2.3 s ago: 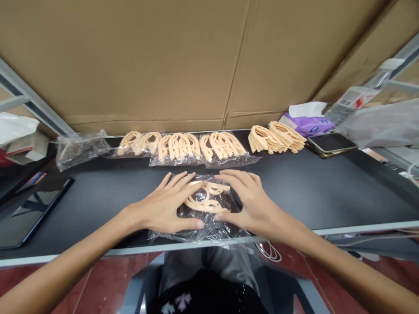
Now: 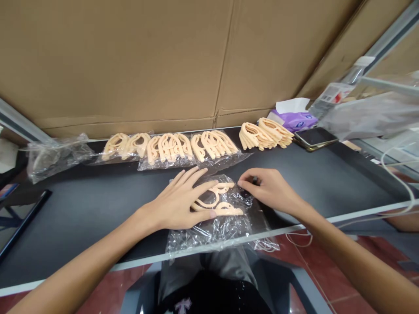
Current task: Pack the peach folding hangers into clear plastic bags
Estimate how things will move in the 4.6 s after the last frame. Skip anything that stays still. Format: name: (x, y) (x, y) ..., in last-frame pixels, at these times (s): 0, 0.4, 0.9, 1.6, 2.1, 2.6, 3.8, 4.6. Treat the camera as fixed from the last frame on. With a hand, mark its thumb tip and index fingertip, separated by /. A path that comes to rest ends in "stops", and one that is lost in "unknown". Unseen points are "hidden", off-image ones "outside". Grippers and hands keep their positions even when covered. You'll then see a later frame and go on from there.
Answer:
clear plastic bag: (216, 218) (213, 215) (214, 215) (218, 216) (216, 218) (217, 219) (208, 217) (207, 216)
peach folding hanger: (217, 199) (215, 197) (216, 197) (218, 197) (216, 197) (213, 198) (203, 197) (199, 195)
left hand: (215, 215)/(217, 182) (214, 216)/(219, 183) (213, 218)/(219, 184) (215, 218)/(217, 184) (207, 190)/(208, 177) (195, 229)/(200, 179) stops
right hand: (241, 181)/(240, 187) (237, 191)/(233, 192) (240, 188)/(238, 190) (252, 174)/(250, 181) (236, 193)/(227, 188) (235, 205)/(227, 179) (235, 222)/(219, 201) (217, 204)/(211, 191)

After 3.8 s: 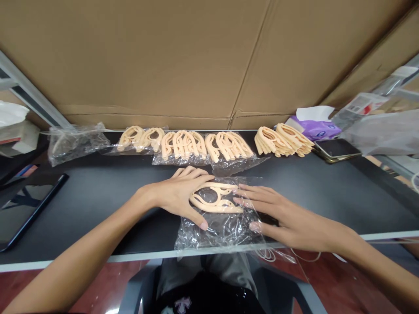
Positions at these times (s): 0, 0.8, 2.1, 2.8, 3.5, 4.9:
peach folding hanger: (215, 197) (212, 194) (208, 193) stops
peach folding hanger: hidden hidden (270, 141) (295, 194) (221, 226) (217, 227)
left hand: (207, 230)/(216, 180) (208, 231)/(216, 181) (208, 231)/(216, 179) (206, 229)/(219, 179) (197, 247)/(220, 185) (196, 206)/(215, 183)
right hand: (249, 227)/(232, 203) (230, 206)/(224, 192) (269, 153)/(280, 147) (322, 215)/(323, 185) (255, 248)/(242, 205) (244, 215)/(243, 214)

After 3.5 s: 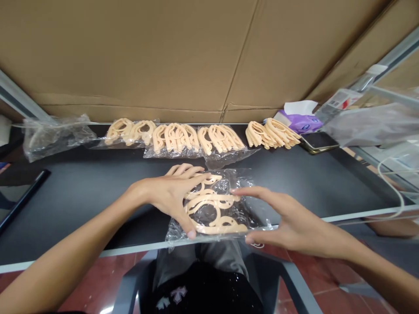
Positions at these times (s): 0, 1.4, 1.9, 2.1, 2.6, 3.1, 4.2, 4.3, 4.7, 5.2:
clear plastic bag: (213, 209) (212, 213) (216, 220) (214, 219) (210, 215) stops
peach folding hanger: (215, 215) (211, 217) (209, 225) (203, 223) (191, 217) stops
left hand: (192, 236)/(213, 176) (190, 198)/(208, 175) (200, 197)/(208, 175) (202, 199)/(210, 175) (205, 202)/(210, 173) (206, 201)/(210, 173) (207, 202)/(210, 172) (207, 202)/(210, 172) (205, 200)/(210, 173) (208, 199)/(210, 173)
right hand: (247, 233)/(235, 194) (236, 204)/(235, 203) (236, 210)/(238, 218) (233, 211)/(234, 217) (238, 197)/(246, 194) (260, 143)/(276, 139) (261, 143)/(270, 144) (260, 142)/(269, 143) (247, 134)/(266, 133) (254, 145)/(266, 139)

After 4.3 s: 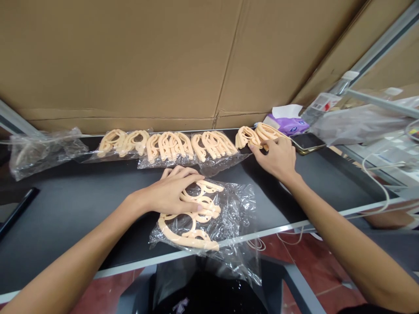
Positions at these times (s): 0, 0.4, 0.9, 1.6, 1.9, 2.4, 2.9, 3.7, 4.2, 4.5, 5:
clear plastic bag: (209, 223) (210, 223) (209, 225) (210, 223) (214, 226) (214, 221) (218, 218) (217, 221) (213, 217) (229, 228) (221, 227)
peach folding hanger: (190, 228) (190, 227) (189, 228) (190, 228) (192, 229) (186, 224) (188, 225) (186, 223) (184, 224) (200, 235) (211, 228)
peach folding hanger: (247, 136) (248, 136) (250, 139) (268, 176) (268, 180) (269, 180) (270, 180) (283, 200) (275, 212) (249, 196) (223, 194)
peach folding hanger: (247, 140) (248, 139) (249, 143) (267, 181) (269, 187) (270, 187) (270, 186) (269, 180) stops
left hand: (204, 211)/(206, 179) (202, 209)/(205, 180) (205, 207)/(206, 181) (206, 212)/(208, 179) (207, 216)/(209, 190) (250, 238)/(227, 230) (233, 224)/(227, 235) (230, 215)/(225, 226) (226, 229)/(222, 241) (248, 216)/(242, 229) (194, 202)/(195, 188)
right hand: (252, 147)/(261, 146) (239, 140)/(257, 137) (247, 150)/(258, 143) (279, 191)/(275, 180) (283, 192)/(279, 184) (289, 188)/(281, 186) (285, 187)/(282, 186) (303, 198)/(294, 190) (297, 208)/(286, 198) (266, 194)/(261, 185) (246, 198)/(245, 188)

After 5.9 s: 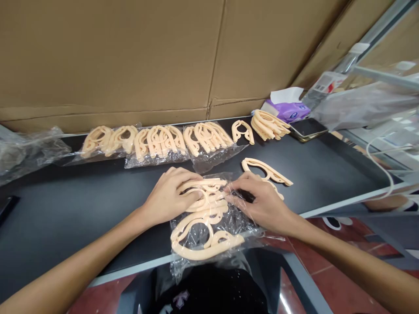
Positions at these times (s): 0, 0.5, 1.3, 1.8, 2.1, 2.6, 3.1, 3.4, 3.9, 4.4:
clear plastic bag: (213, 222) (213, 221) (215, 216) (210, 213) stops
peach folding hanger: (199, 193) (201, 192) (201, 189) (195, 183) stops
peach folding hanger: (202, 193) (203, 195) (198, 195) (191, 190) stops
left hand: (199, 191)/(202, 183) (198, 187)/(200, 181) (200, 199)/(201, 184) (193, 192)/(195, 178) stops
right hand: (228, 195)/(225, 194) (224, 209)/(223, 208) (244, 182)/(236, 187) (261, 187)/(270, 162) (267, 186)/(272, 169) (269, 186)/(273, 170) (268, 186)/(273, 171) (271, 187)/(277, 172) stops

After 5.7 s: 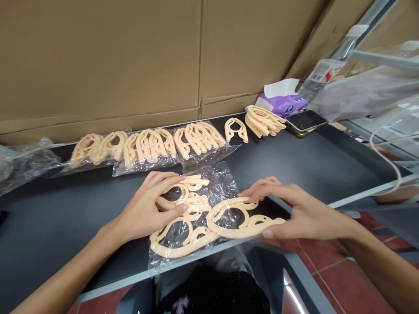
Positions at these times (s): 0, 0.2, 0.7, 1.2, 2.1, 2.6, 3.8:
clear plastic bag: (196, 216) (196, 216) (195, 216) (194, 214) (189, 220) (185, 224) (188, 220)
peach folding hanger: (185, 191) (184, 191) (185, 190) (183, 189) (179, 191) (177, 191) (175, 191)
peach folding hanger: (183, 235) (183, 235) (183, 235) (183, 235) (175, 236) (162, 240) (163, 240)
peach folding hanger: (244, 219) (245, 219) (242, 215) (236, 216) (214, 215) (191, 230) (173, 232)
right hand: (261, 234)/(248, 206) (262, 234)/(248, 204) (258, 228)/(251, 202) (254, 233)/(255, 206) (233, 231)/(227, 204) (218, 225)/(208, 206) (235, 137)/(227, 133)

